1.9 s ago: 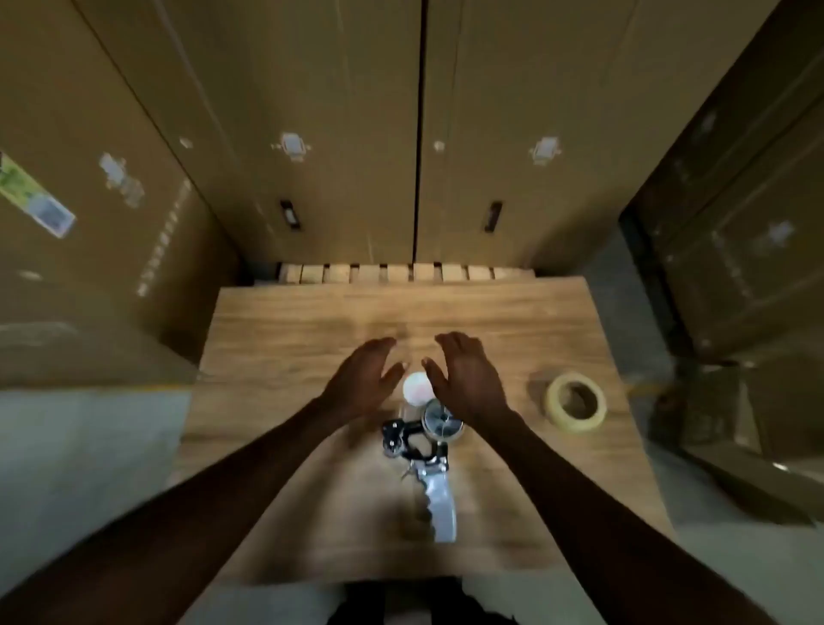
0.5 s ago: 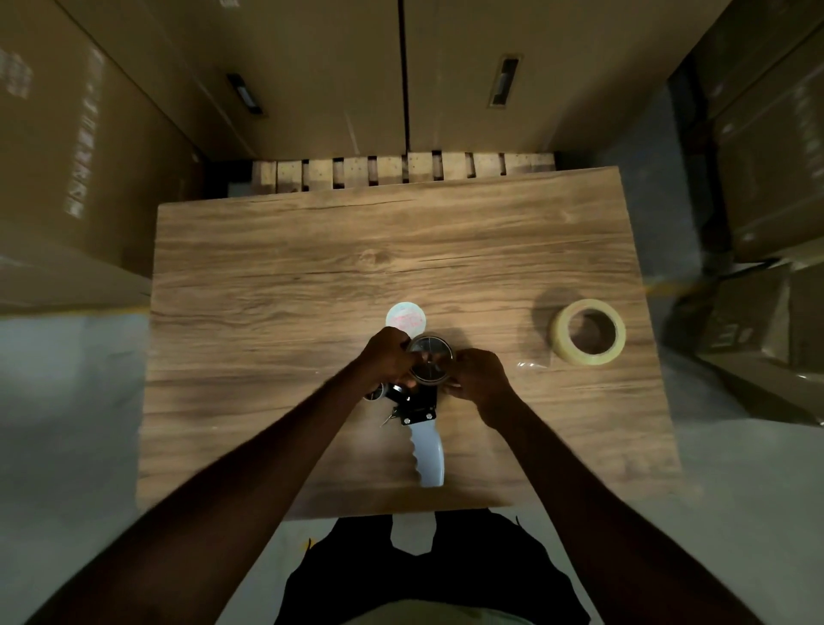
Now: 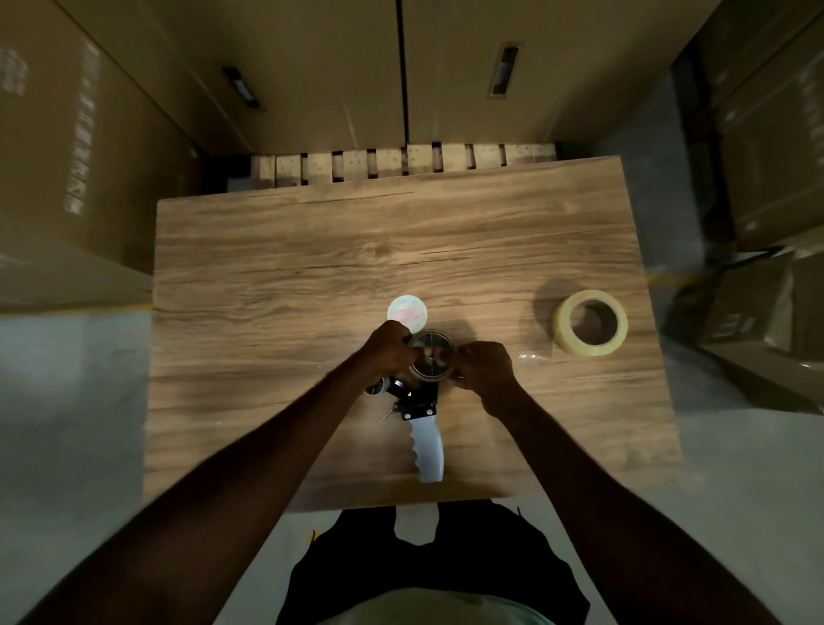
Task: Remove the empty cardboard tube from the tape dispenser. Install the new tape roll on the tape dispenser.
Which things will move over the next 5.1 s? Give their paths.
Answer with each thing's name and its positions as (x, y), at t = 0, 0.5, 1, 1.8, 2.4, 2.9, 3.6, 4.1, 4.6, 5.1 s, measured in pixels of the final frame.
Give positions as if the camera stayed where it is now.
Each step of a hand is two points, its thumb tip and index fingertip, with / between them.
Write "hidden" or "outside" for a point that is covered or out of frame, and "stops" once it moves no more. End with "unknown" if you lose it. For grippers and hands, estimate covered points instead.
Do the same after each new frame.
empty cardboard tube: (433, 356) (435, 359) (479, 389) (546, 429) stops
yellowish clear tape roll: (591, 323) (591, 323) (591, 323) (591, 323) (587, 323) (573, 326) (502, 318) (480, 328) (440, 348) (427, 356)
left hand: (430, 353)/(412, 358) (422, 354)/(403, 349) (472, 391)/(453, 396) (529, 461)/(516, 423) (530, 466)/(505, 423) (503, 424)/(489, 398) (466, 374)/(446, 315) (418, 384)/(414, 381) (382, 404)/(385, 400) (364, 411)/(368, 407)
right hand: (437, 357)/(451, 362) (436, 353)/(453, 354) (509, 391)/(499, 390) (593, 379)/(615, 375) (567, 364)/(618, 296) (552, 353)/(582, 310) (502, 376)/(519, 270) (474, 377)/(498, 281) (427, 391)/(456, 308) (416, 400)/(437, 327)

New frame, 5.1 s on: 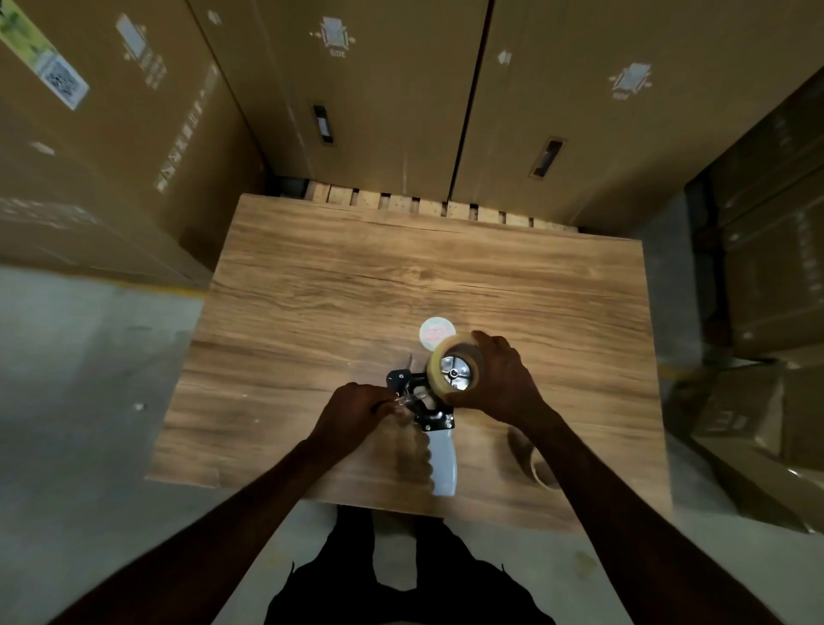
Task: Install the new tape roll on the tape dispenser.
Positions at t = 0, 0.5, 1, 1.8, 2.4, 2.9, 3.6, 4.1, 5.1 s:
left hand: (395, 401)/(395, 402) (388, 409)/(387, 406) (390, 416)/(391, 416) (382, 406)/(382, 404) (382, 422)/(380, 417) (384, 421)/(387, 412) (385, 419)/(377, 413) (385, 417)/(376, 416) (367, 406)/(365, 401)
right hand: (441, 403)/(466, 347) (437, 406)/(457, 348) (437, 403)/(455, 345) (438, 408)/(459, 341) (438, 411)/(456, 349) (443, 412)/(463, 339) (456, 415)/(475, 348) (455, 415)/(469, 353) (443, 424)/(468, 361)

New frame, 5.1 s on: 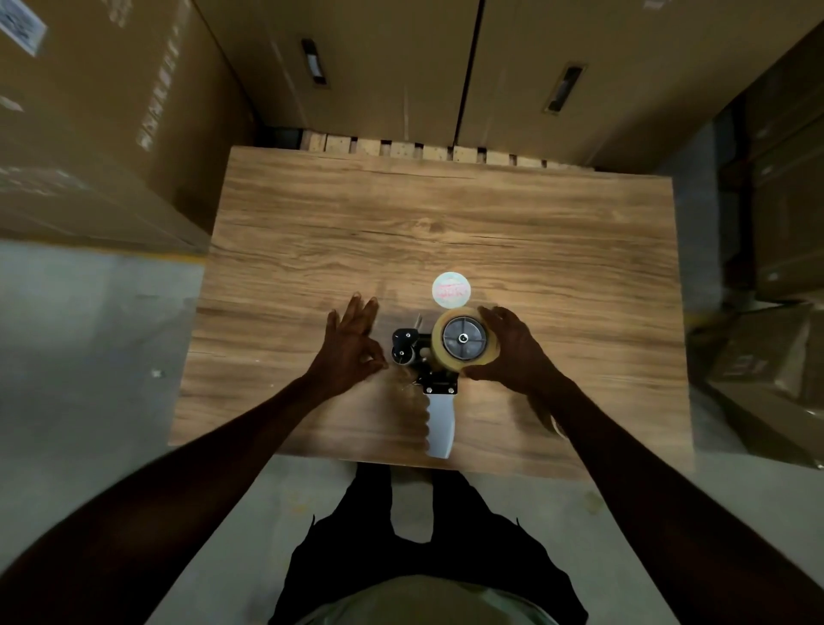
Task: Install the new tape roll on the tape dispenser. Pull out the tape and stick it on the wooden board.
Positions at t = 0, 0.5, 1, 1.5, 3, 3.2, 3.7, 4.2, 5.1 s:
tape dispenser with grey handle: (436, 378) (427, 375) (422, 370) (425, 374) (410, 363) (409, 363) (418, 361) (425, 357) (522, 347)
yellowish clear tape roll: (465, 339) (459, 341) (458, 335) (458, 333) (458, 330) (459, 330) (453, 330) (457, 326) (557, 286)
left hand: (382, 367)/(380, 362) (377, 367)/(374, 362) (376, 360)/(370, 358) (380, 367)/(373, 368) (370, 352)/(367, 351) (372, 352)/(368, 351) (372, 352)/(368, 348) (379, 338)/(371, 341) (422, 304)/(434, 310)
right hand: (462, 382)/(484, 317) (405, 403)/(437, 326) (408, 389)/(441, 322) (419, 400)/(416, 340) (394, 381)/(402, 318) (396, 372)/(401, 318) (415, 383)/(464, 350) (406, 384)/(405, 386) (493, 385)/(496, 383)

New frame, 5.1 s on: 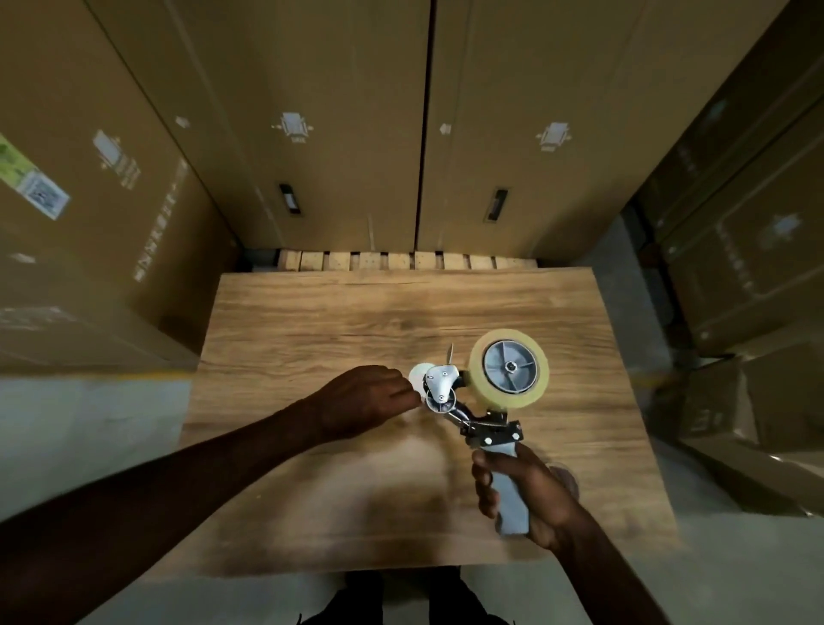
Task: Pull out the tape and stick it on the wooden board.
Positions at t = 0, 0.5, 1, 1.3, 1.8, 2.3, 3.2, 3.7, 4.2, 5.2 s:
tape dispenser with grey handle: (487, 424) (495, 440) (495, 476) (495, 449) (483, 435) (471, 440) (416, 415) (427, 436) (451, 479) outside
yellowish clear tape roll: (509, 369) (514, 376) (511, 425) (517, 397) (503, 383) (486, 387) (422, 368) (431, 391) (450, 434) (529, 611)
right hand: (470, 462)/(473, 460) (488, 477)/(489, 464) (484, 502)/(488, 464) (485, 475)/(491, 445) (480, 463)/(486, 433) (469, 461)/(475, 441) (415, 439)/(421, 421) (423, 458)/(433, 437) (447, 502)/(459, 471) outside/(551, 616)

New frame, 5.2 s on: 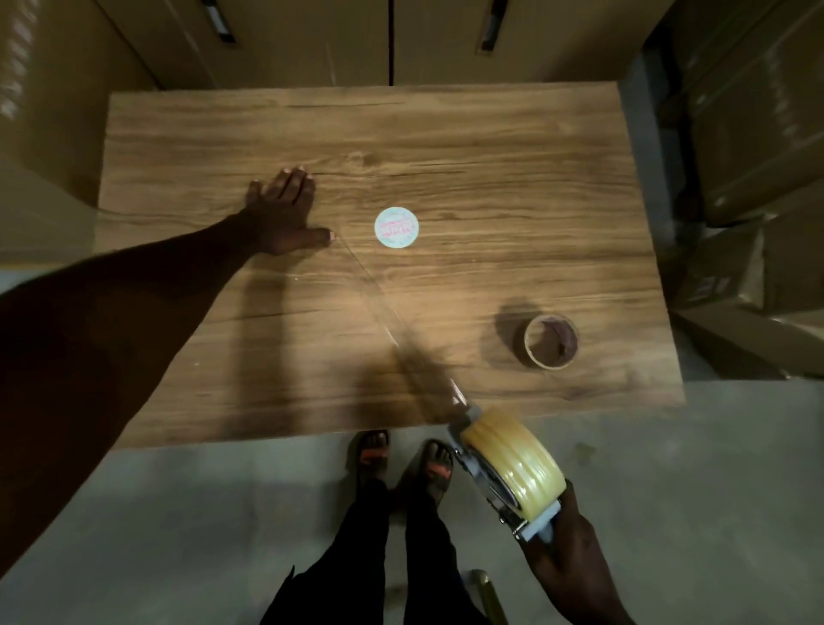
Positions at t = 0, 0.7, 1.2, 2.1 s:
tape dispenser with grey handle: (506, 503) (500, 510) (552, 518) (425, 366)
yellowish clear tape roll: (511, 463) (506, 473) (593, 480) (450, 319)
left hand: (333, 235)/(309, 181) (328, 240)/(306, 215) (331, 243)/(309, 218) (327, 387)/(312, 351)
right hand: (517, 540)/(536, 466) (509, 538)/(527, 494) (528, 551)/(529, 538) (412, 405)/(411, 410)

